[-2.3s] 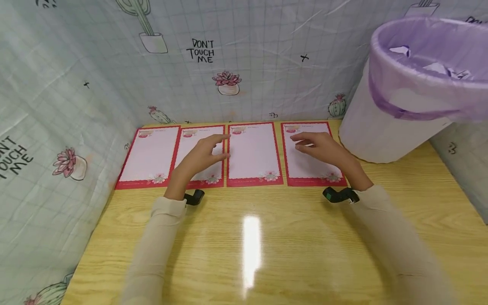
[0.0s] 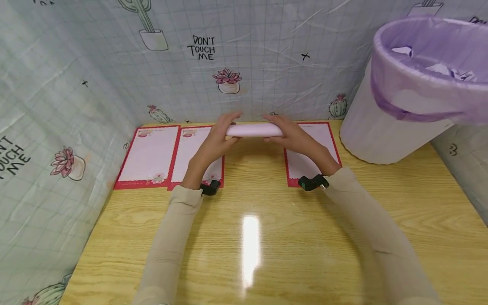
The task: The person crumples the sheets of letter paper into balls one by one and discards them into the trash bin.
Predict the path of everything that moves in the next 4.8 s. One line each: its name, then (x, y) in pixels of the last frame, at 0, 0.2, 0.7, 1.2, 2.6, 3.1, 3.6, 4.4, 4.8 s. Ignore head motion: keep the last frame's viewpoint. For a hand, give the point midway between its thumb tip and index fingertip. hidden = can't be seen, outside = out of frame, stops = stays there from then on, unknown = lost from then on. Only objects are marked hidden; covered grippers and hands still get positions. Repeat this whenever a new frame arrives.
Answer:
red-bordered letter paper sheet: (254, 130) (252, 122) (265, 115) (263, 124) (285, 124) (288, 115) (268, 124) (258, 119) (262, 123)
left hand: (240, 125) (238, 117) (245, 114) (246, 119) (272, 155) (264, 142) (245, 113) stops
right hand: (262, 130) (259, 124) (269, 113) (264, 124) (291, 100) (294, 102) (272, 117) (259, 124) (264, 120)

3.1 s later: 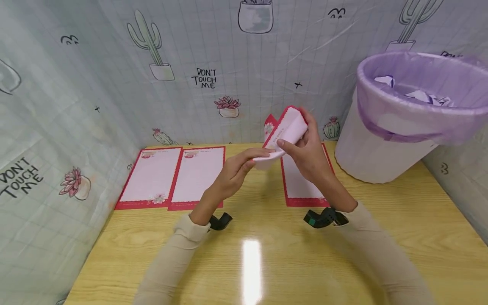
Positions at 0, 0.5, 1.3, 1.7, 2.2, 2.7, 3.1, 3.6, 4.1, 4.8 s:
red-bordered letter paper sheet: (282, 136) (265, 144) (255, 139) (259, 142) (260, 147) (264, 142) (265, 147) (261, 145) (267, 149) (276, 137)
left hand: (261, 159) (243, 134) (243, 131) (245, 134) (250, 140) (257, 137) (262, 150) (261, 146) (268, 153) (266, 135)
right hand: (288, 124) (268, 137) (256, 144) (260, 140) (262, 143) (262, 142) (265, 144) (263, 142) (272, 144) (283, 129)

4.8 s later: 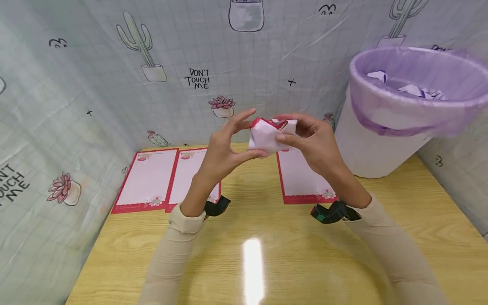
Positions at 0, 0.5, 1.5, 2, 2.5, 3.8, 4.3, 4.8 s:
red-bordered letter paper sheet: (269, 136) (268, 135) (276, 128) (282, 132) (268, 129) (280, 143) (275, 146) (274, 134)
left hand: (259, 133) (259, 130) (263, 128) (273, 138) (257, 133) (266, 152) (270, 155) (274, 142)
right hand: (275, 127) (274, 126) (270, 132) (270, 138) (269, 129) (284, 139) (278, 137) (275, 130)

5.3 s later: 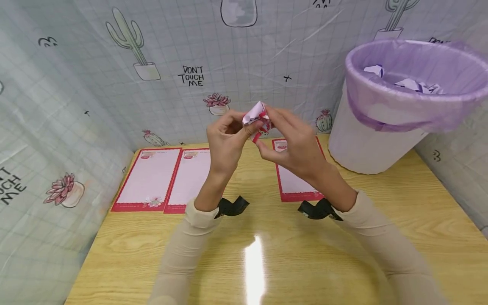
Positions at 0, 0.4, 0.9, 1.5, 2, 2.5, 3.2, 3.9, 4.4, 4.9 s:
red-bordered letter paper sheet: (258, 119) (262, 118) (267, 126) (258, 129) (262, 128) (261, 119) (265, 124) (260, 117) (267, 121) (254, 125)
left hand: (256, 122) (259, 124) (268, 125) (253, 121) (255, 121) (250, 115) (255, 124) (250, 119) (265, 129) (250, 127)
right hand: (258, 126) (263, 122) (270, 132) (254, 135) (257, 131) (259, 123) (266, 126) (265, 120) (272, 117) (256, 130)

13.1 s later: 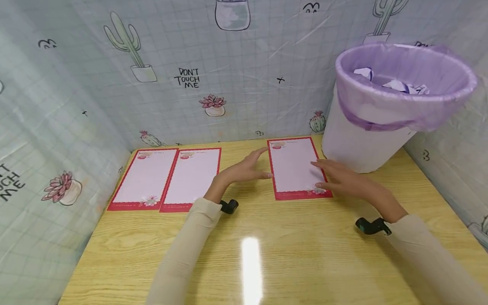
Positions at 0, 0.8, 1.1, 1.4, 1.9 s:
red-bordered letter paper sheet: (298, 167) (294, 168) (287, 169) (287, 168) (283, 167)
right hand: (314, 175) (296, 165) (293, 166) (293, 166) (290, 163)

